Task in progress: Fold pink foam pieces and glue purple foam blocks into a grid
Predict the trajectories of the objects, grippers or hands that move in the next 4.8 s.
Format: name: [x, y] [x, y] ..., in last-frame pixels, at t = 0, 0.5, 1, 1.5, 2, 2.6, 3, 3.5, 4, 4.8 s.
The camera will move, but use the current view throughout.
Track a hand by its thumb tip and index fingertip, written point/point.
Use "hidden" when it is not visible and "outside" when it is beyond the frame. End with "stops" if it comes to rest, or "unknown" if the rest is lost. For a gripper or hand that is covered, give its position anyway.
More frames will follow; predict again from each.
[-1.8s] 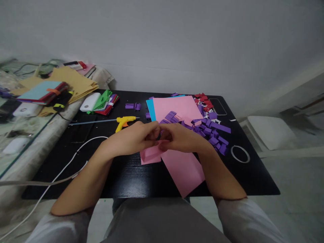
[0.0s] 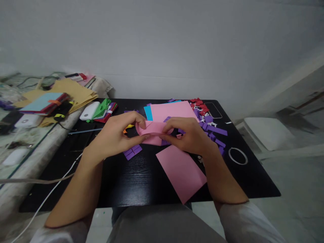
small folded pink paper: [151, 132] [153, 132] [152, 137] [152, 173] [150, 180] [152, 182] stops
left hand: [149, 134]/[143, 129] [146, 128]/[139, 116] [152, 127]/[149, 116] [148, 165]/[146, 159] [144, 172]/[148, 168] [142, 181]/[153, 177] [143, 181]/[154, 175] [147, 181]/[156, 172] stops
right hand: [160, 135]/[164, 136] [161, 127]/[165, 115] [153, 131]/[159, 121] [158, 165]/[157, 158] [157, 170]/[152, 165] [164, 175]/[157, 171] [162, 176]/[155, 171] [159, 179]/[153, 169] [160, 179]/[153, 169] [163, 174]/[157, 164]

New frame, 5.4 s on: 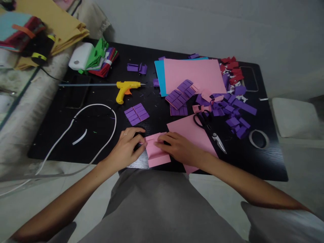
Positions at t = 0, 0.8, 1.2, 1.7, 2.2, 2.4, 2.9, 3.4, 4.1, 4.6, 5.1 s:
small folded pink paper: [157, 149] [157, 150] [157, 149] [156, 149] [155, 148] [152, 145] [151, 154] [147, 152] [150, 142] [155, 138] [156, 138]
left hand: [145, 143]/[143, 145] [143, 156]/[152, 149] [138, 156]/[146, 145] [141, 150]/[146, 143] [134, 150]/[140, 143] [132, 149]/[137, 142] [140, 149]/[135, 134] [144, 153]/[143, 148] [143, 134]/[143, 137] [130, 144]/[146, 142] [149, 155]/[153, 149]
right hand: [167, 146]/[154, 144] [168, 146]/[153, 144] [169, 146]/[153, 144] [169, 146]/[153, 144] [167, 145]/[153, 144] [159, 142]/[154, 142] [156, 143]/[153, 140] [155, 146]/[155, 147] [159, 136]/[162, 129] [168, 152]/[160, 148] [166, 146]/[162, 147]

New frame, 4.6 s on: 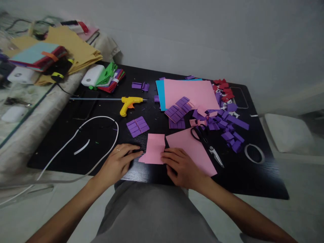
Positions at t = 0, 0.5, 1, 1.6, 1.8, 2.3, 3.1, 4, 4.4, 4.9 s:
small folded pink paper: [154, 150] [156, 149] [156, 151] [155, 157] [156, 154] [157, 128] [165, 127] [165, 128] [164, 127] [160, 122]
left hand: [130, 155]/[146, 153] [148, 167]/[153, 160] [145, 157]/[146, 152] [148, 157]/[147, 146] [152, 155]/[157, 145] [156, 129]/[152, 121] [160, 132]/[157, 127] [162, 136]/[164, 133] [162, 134]/[164, 132] [163, 133]/[162, 132]
right hand: [167, 164]/[159, 160] [165, 158]/[161, 159] [165, 149]/[162, 148] [162, 161]/[162, 158] [163, 156]/[160, 153] [166, 126]/[164, 122] [168, 125]/[167, 125] [167, 127]/[166, 124] [167, 126]/[166, 123] [163, 131]/[169, 116]

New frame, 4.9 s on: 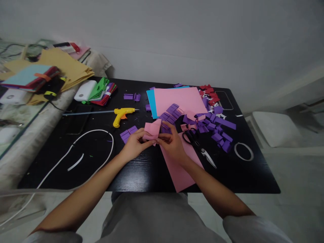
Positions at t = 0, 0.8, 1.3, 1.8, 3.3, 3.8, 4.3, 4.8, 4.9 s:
small folded pink paper: [152, 131] [153, 131] [155, 132] [156, 132] [157, 131] [158, 132] [159, 134] [154, 140] [155, 144]
left hand: [156, 141]/[155, 140] [154, 140]/[153, 138] [153, 140]/[154, 136] [152, 139]/[154, 135] [151, 139]/[157, 136] [149, 140]/[158, 139] [153, 137]/[149, 130] [152, 136]/[152, 134] [153, 138]/[153, 137]
right hand: [155, 139]/[160, 124] [155, 139]/[156, 135] [156, 138]/[157, 134] [156, 138]/[158, 135] [157, 138]/[160, 135] [159, 135]/[166, 131] [158, 139]/[163, 129] [157, 140]/[158, 128] [156, 140]/[156, 132]

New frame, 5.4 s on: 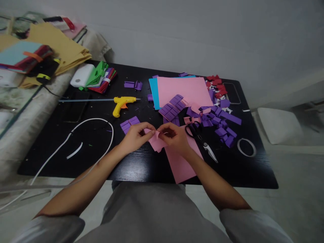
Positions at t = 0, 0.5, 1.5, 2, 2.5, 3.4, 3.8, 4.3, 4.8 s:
small folded pink paper: [156, 140] [156, 143] [154, 134] [155, 131] [154, 132] [152, 134] [153, 139] stops
left hand: [155, 132]/[155, 132] [156, 133]/[151, 127] [155, 130]/[154, 129] [152, 130]/[152, 128] [153, 132]/[152, 129] [155, 128]/[151, 125] [157, 133]/[156, 130] stops
right hand: [157, 134]/[159, 132] [157, 135]/[156, 135] [159, 130]/[161, 131] [161, 129]/[159, 125] [161, 129]/[158, 125] [159, 131]/[160, 127] [157, 137]/[157, 122] [160, 132]/[158, 129] [157, 132]/[159, 129]

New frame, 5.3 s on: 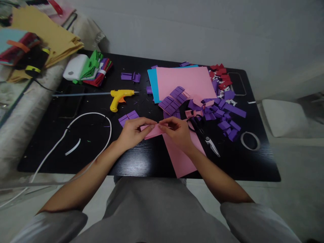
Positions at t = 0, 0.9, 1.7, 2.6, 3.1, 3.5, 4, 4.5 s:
small folded pink paper: [153, 131] [152, 135] [155, 140] [155, 143] [154, 139] [154, 137] [159, 125] [158, 125]
left hand: [154, 125]/[157, 124] [155, 130]/[156, 129] [157, 134]/[160, 132] [158, 137]/[159, 136] [156, 133]/[156, 131] [155, 131]/[155, 129] [152, 127]/[152, 123] [153, 130]/[152, 121]
right hand: [158, 125]/[159, 123] [158, 131]/[159, 129] [162, 140]/[161, 132] [161, 147]/[160, 137] [157, 136]/[159, 134] [155, 135]/[158, 134] [160, 128]/[163, 119] [163, 131]/[155, 120]

